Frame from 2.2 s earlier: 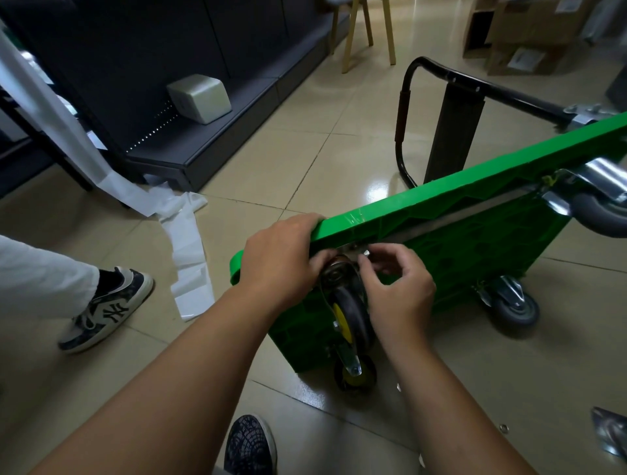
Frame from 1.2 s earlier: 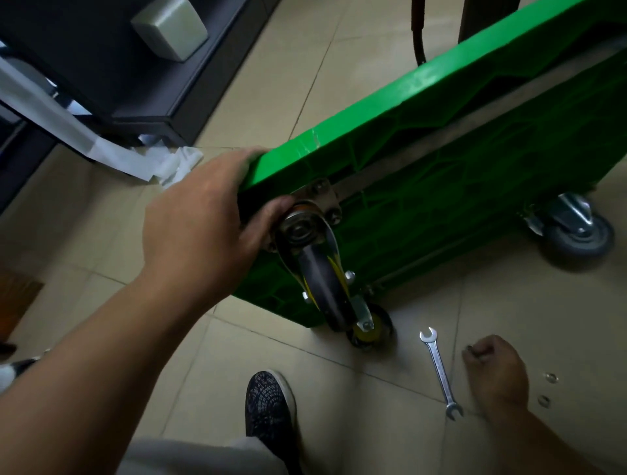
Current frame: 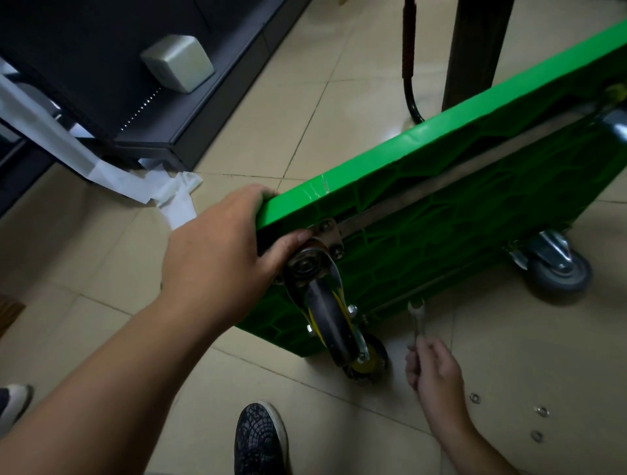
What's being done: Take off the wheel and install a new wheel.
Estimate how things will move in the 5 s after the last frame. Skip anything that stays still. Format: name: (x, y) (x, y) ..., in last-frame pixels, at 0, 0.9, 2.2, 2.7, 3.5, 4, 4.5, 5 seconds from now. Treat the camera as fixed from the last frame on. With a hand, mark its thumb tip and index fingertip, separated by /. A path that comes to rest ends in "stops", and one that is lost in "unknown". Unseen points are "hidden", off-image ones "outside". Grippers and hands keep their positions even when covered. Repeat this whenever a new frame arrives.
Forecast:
silver open-ended wrench: (419, 338) (352, 278) (360, 285) (381, 268) (433, 272) (380, 307) (344, 333) (413, 311)
small metal nut: (338, 252) (337, 253) (340, 246) (347, 245) (350, 247) (338, 269) (329, 287) (327, 288)
left hand: (307, 227)/(278, 203) (309, 225)/(277, 202) (311, 221)/(274, 190) (312, 219)/(278, 189) (321, 229)/(277, 219) (298, 288)/(251, 275) (292, 281)/(244, 260) (289, 283)/(245, 257)
right hand: (415, 341)/(406, 354) (339, 275)/(327, 294) (348, 264)/(331, 281) (367, 254)/(382, 273) (414, 254)/(441, 288) unknown

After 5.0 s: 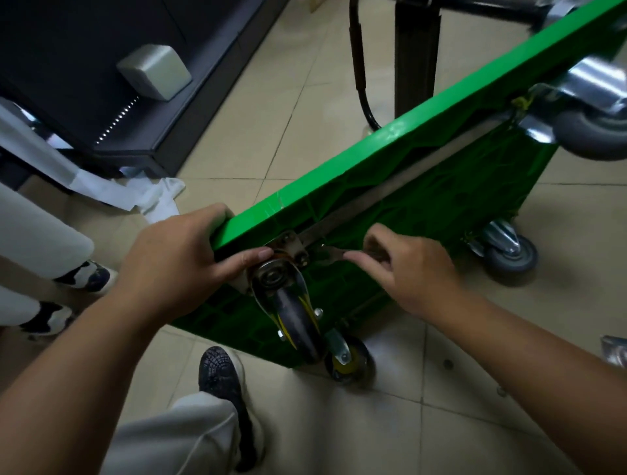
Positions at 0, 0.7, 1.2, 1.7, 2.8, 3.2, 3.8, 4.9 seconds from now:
silver open-ended wrench: (361, 258) (320, 300) (344, 252) (346, 283) (345, 250) (362, 271) (317, 296) (343, 312)
right hand: (352, 250)/(375, 254) (317, 291)/(313, 298) (340, 251)/(351, 249) (342, 282)/(341, 281) (337, 250)/(345, 248) (355, 266)/(355, 267) (310, 288)/(310, 294) (338, 308)/(339, 307)

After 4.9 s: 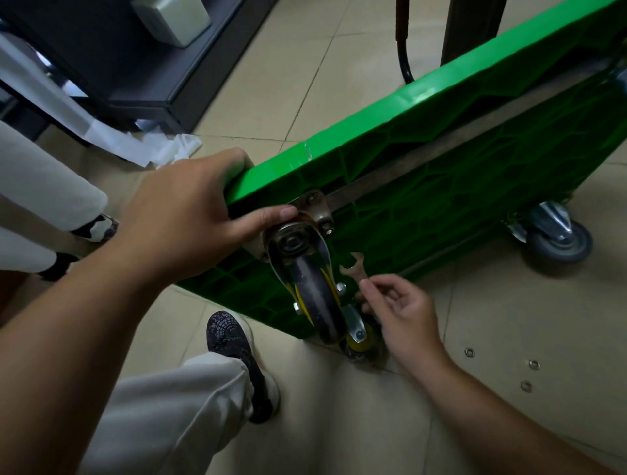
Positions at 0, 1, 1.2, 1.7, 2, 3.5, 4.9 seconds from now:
silver open-ended wrench: (367, 291) (381, 226) (378, 204) (353, 291) (338, 275) (376, 230) (385, 228)
right hand: (363, 286)/(363, 285) (364, 223)/(379, 227) (362, 208)/(382, 197) (348, 277)/(345, 281) (320, 268)/(322, 269) (371, 228)/(381, 224) (364, 231)/(381, 228)

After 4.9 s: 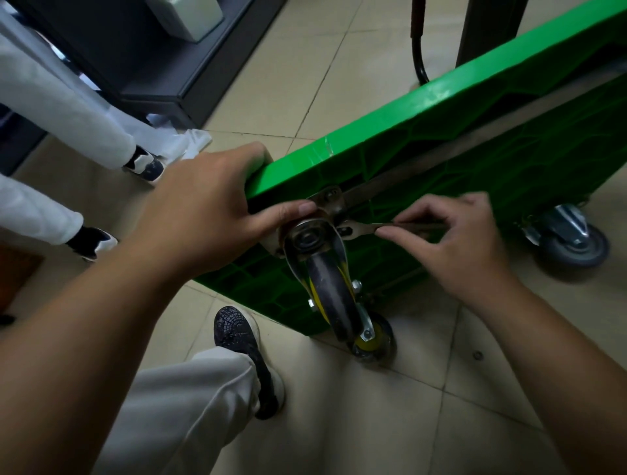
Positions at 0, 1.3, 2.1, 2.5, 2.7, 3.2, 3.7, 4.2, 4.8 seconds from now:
silver open-ended wrench: (402, 227) (360, 275) (401, 210) (406, 254) (377, 266) (353, 274) (397, 213) (404, 248) (354, 275)
right hand: (381, 229)/(396, 227) (352, 262)/(357, 271) (386, 216)/(413, 205) (405, 247)/(402, 255) (377, 256)/(369, 274) (339, 260)/(344, 271) (376, 220)/(399, 212) (402, 244)/(399, 254) (339, 252)/(346, 270)

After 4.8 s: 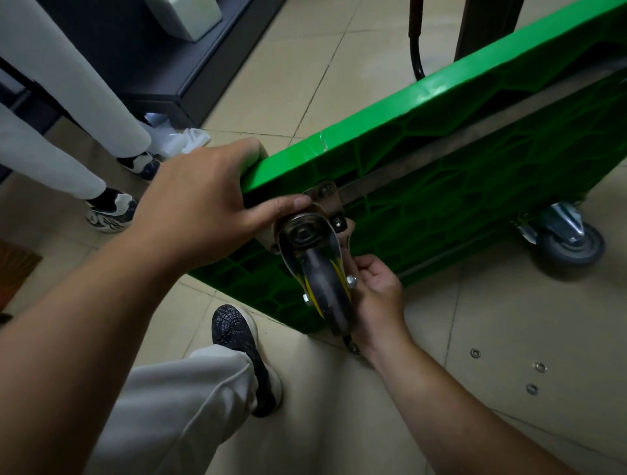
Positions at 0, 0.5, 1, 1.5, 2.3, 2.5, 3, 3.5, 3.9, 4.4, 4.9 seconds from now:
silver open-ended wrench: (350, 272) (390, 215) (381, 264) (352, 272) (417, 219) (388, 259) (349, 270) (393, 211) (411, 209) (352, 273) (384, 238)
right hand: (335, 249)/(342, 267) (372, 221)/(399, 211) (379, 247)/(368, 267) (345, 257)/(350, 271) (401, 220)/(415, 224) (386, 248)/(385, 263) (335, 256)/(343, 270) (372, 219)/(403, 211) (395, 213)/(411, 212) (346, 259)/(353, 271) (366, 236)/(384, 236)

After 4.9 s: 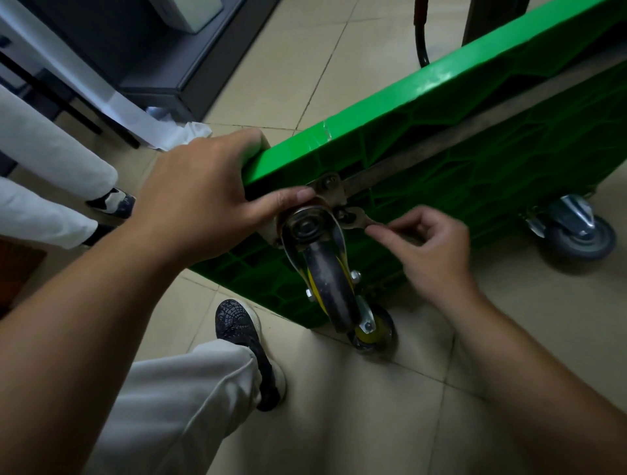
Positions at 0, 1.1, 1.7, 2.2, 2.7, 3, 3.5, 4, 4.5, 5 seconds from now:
silver open-ended wrench: (390, 231) (354, 266) (396, 200) (370, 273) (369, 247) (393, 207) (419, 233) (361, 256) (392, 198) (401, 206)
right hand: (371, 229)/(389, 230) (342, 245)/(351, 260) (376, 209)/(410, 195) (370, 255)/(371, 275) (356, 241)/(371, 251) (369, 212)/(404, 205) (415, 225)/(416, 238) (351, 243)/(361, 255) (370, 208)/(403, 189) (382, 218)/(415, 203)

